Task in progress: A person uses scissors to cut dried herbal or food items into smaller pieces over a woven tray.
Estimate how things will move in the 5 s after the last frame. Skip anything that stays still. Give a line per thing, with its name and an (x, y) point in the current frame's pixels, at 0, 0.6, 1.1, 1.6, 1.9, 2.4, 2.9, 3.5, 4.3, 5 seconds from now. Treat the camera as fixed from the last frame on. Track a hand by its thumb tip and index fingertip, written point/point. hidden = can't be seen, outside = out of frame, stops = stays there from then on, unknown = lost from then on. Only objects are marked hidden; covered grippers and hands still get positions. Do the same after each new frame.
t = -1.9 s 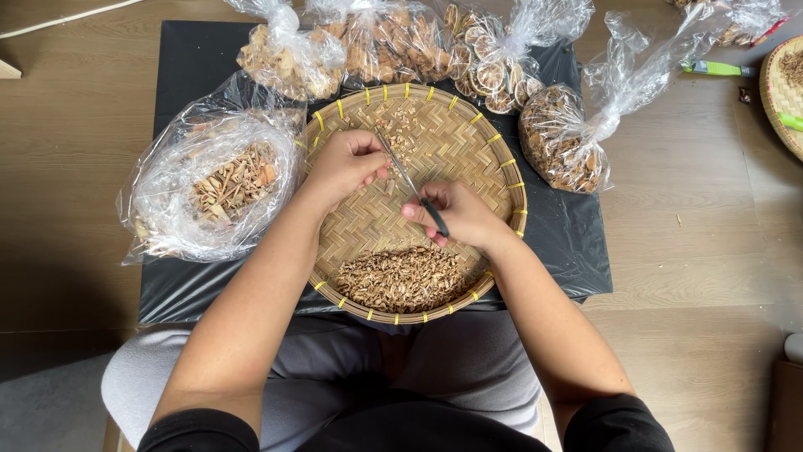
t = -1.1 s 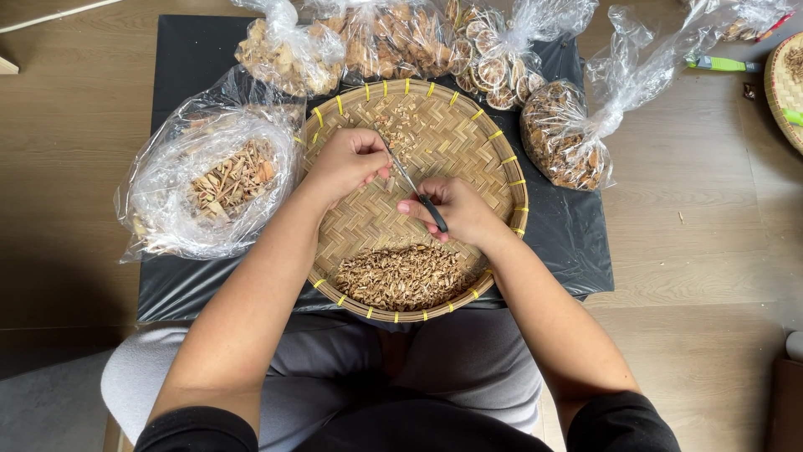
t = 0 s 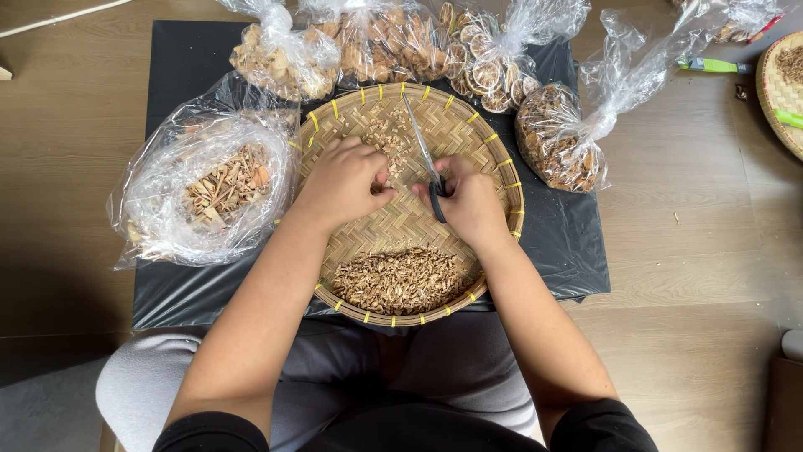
black-handled scissors: (432, 172) (420, 163) (418, 167) (413, 174) (413, 174) (412, 178) (410, 182) (415, 175) (413, 181) (418, 196)
small dried herb piece: (388, 146) (389, 147) (388, 140) (387, 146) (388, 149) (387, 151) (384, 153) (384, 143) (385, 149) (394, 161)
left hand: (389, 192)/(375, 181) (384, 154)/(385, 152) (379, 149)/(379, 146) (382, 152)/(381, 145) (386, 158)/(382, 144) (383, 158)/(381, 151) (379, 160)/(380, 151) (380, 150)/(382, 140) (385, 153)/(382, 146) (390, 169)/(393, 171)
right hand: (422, 191)/(437, 171) (413, 201)/(432, 159) (412, 202)/(431, 168) (408, 209)/(427, 178) (408, 209)/(427, 179) (408, 212)/(425, 183) (407, 215)/(425, 189) (410, 212)/(433, 179) (408, 214)/(424, 185) (409, 222)/(419, 199)

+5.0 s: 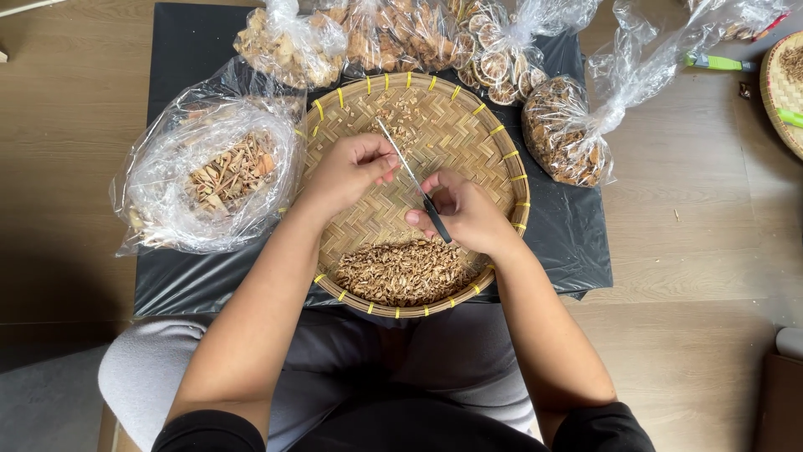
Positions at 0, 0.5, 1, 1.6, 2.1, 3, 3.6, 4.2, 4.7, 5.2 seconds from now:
black-handled scissors: (420, 192) (422, 173) (424, 181) (423, 177) (421, 171) (418, 175) (419, 181) (418, 178) stops
small dried herb piece: (397, 156) (395, 148) (397, 154) (387, 136) (396, 147) (388, 148) (389, 149) (387, 146) (386, 138) (381, 135)
left hand: (392, 164)/(395, 166) (389, 153)/(394, 157) (388, 160)/(395, 164) (383, 138)/(386, 142) (393, 153)/(394, 155) (385, 151)/(388, 156) (385, 154)/(388, 161) (381, 148)/(387, 153) (382, 141)/(385, 143) (378, 142)/(380, 142)
right hand: (410, 218)/(421, 194) (413, 199)/(415, 189) stops

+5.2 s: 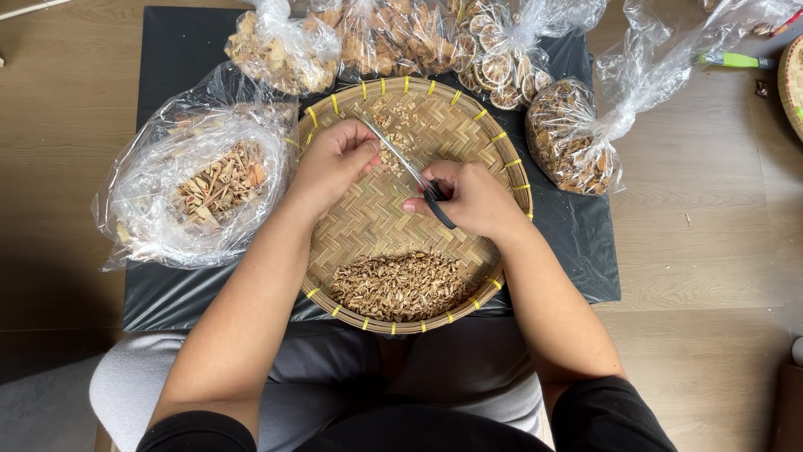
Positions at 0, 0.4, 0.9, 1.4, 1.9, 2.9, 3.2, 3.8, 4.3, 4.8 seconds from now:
small dried herb piece: (379, 141) (379, 143) (380, 148) (383, 155) (379, 140) (383, 152) (383, 158) (380, 146) (384, 150) (382, 157)
left hand: (375, 148)/(378, 148) (374, 153)/(378, 151) (376, 154)/(380, 151) (377, 163)/(383, 161) (375, 147)/(379, 146) (380, 157)/(381, 157) (377, 165)/(379, 166) (380, 149)/(380, 151) (382, 153)/(380, 157) (379, 160)/(379, 164)

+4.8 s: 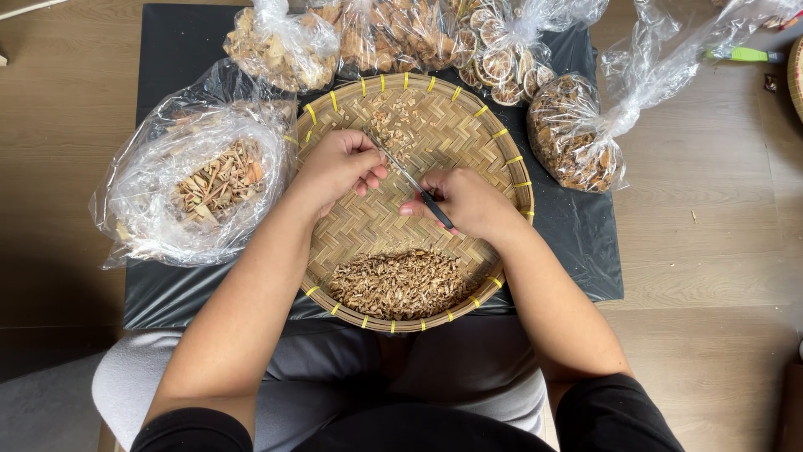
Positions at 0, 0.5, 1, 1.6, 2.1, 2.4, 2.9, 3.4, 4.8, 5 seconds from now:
black-handled scissors: (419, 191) (420, 188) (420, 184) (422, 186) (419, 189) (420, 189) (420, 189) (464, 139) (434, 132) (426, 136)
left hand: (380, 157)/(380, 160) (380, 156)/(381, 156) (381, 151)/(383, 150) (378, 147)/(380, 147) (377, 152)/(380, 152) (378, 154)/(381, 155) (375, 154)/(378, 156) (378, 155)/(390, 133) (381, 151)/(397, 135) (341, 173)/(352, 157)
right hand: (404, 211)/(421, 208) (404, 213)/(422, 202) (405, 210)/(423, 198) (406, 211)/(423, 200) (405, 219)/(422, 204) (404, 215)/(422, 204) (402, 209)/(421, 209) (436, 153)/(455, 135) (419, 168)/(441, 129) (416, 175)/(436, 136)

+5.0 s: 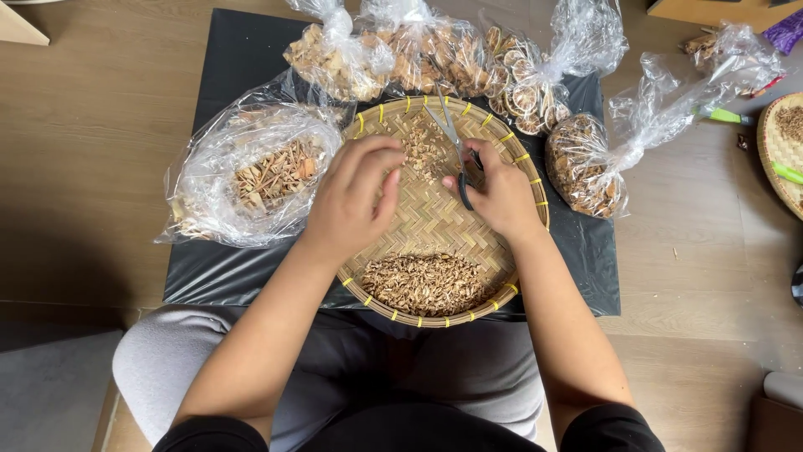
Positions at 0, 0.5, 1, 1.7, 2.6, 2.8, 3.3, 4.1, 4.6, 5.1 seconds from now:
black-handled scissors: (459, 149) (461, 152) (466, 149) (466, 151) (464, 149) (464, 149) (464, 148) (460, 151) (467, 159) (454, 182)
thin pale dried herb stick: hidden hidden hidden hidden hidden hidden (263, 166) (226, 184) (425, 160) (418, 146)
left hand: (394, 171)/(406, 157) (310, 184)/(296, 160) (285, 214)/(269, 171) (259, 215)/(279, 178) (269, 207)/(275, 180) (264, 205)/(276, 177) (259, 188)/(270, 171) (191, 163)/(195, 137) (417, 164)/(426, 157) (409, 155)/(416, 153)
right hand: (447, 184)/(468, 151) (448, 180)/(470, 151) (450, 179)/(473, 155) (453, 179)/(474, 154) (452, 179)/(471, 154) (453, 179)/(471, 154) (454, 180)/(471, 155) (453, 182)/(469, 154) (449, 186)/(463, 158) (443, 208)/(455, 185)

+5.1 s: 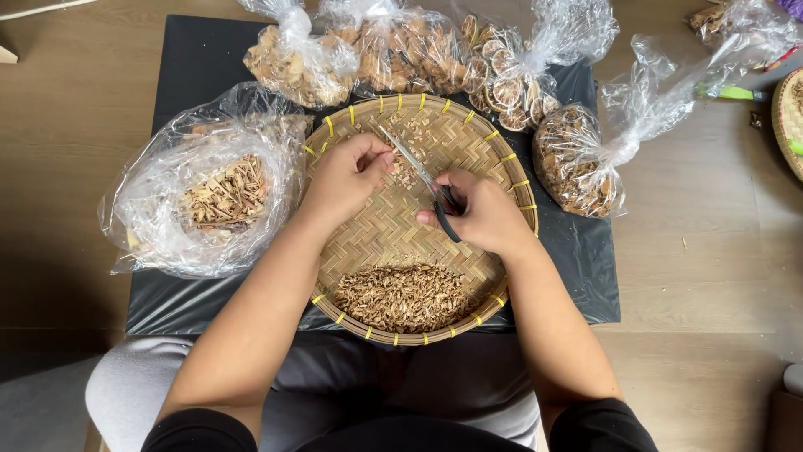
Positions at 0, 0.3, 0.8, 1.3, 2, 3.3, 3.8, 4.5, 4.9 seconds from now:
left hand: (386, 163)/(393, 161) (384, 165)/(392, 167) (390, 165)/(395, 174) (386, 167)/(390, 170) (385, 168)/(387, 163) (377, 170)/(381, 168) stops
right hand: (423, 219)/(437, 192) (418, 222)/(434, 195) (418, 221)/(430, 197) (415, 219)/(424, 215) stops

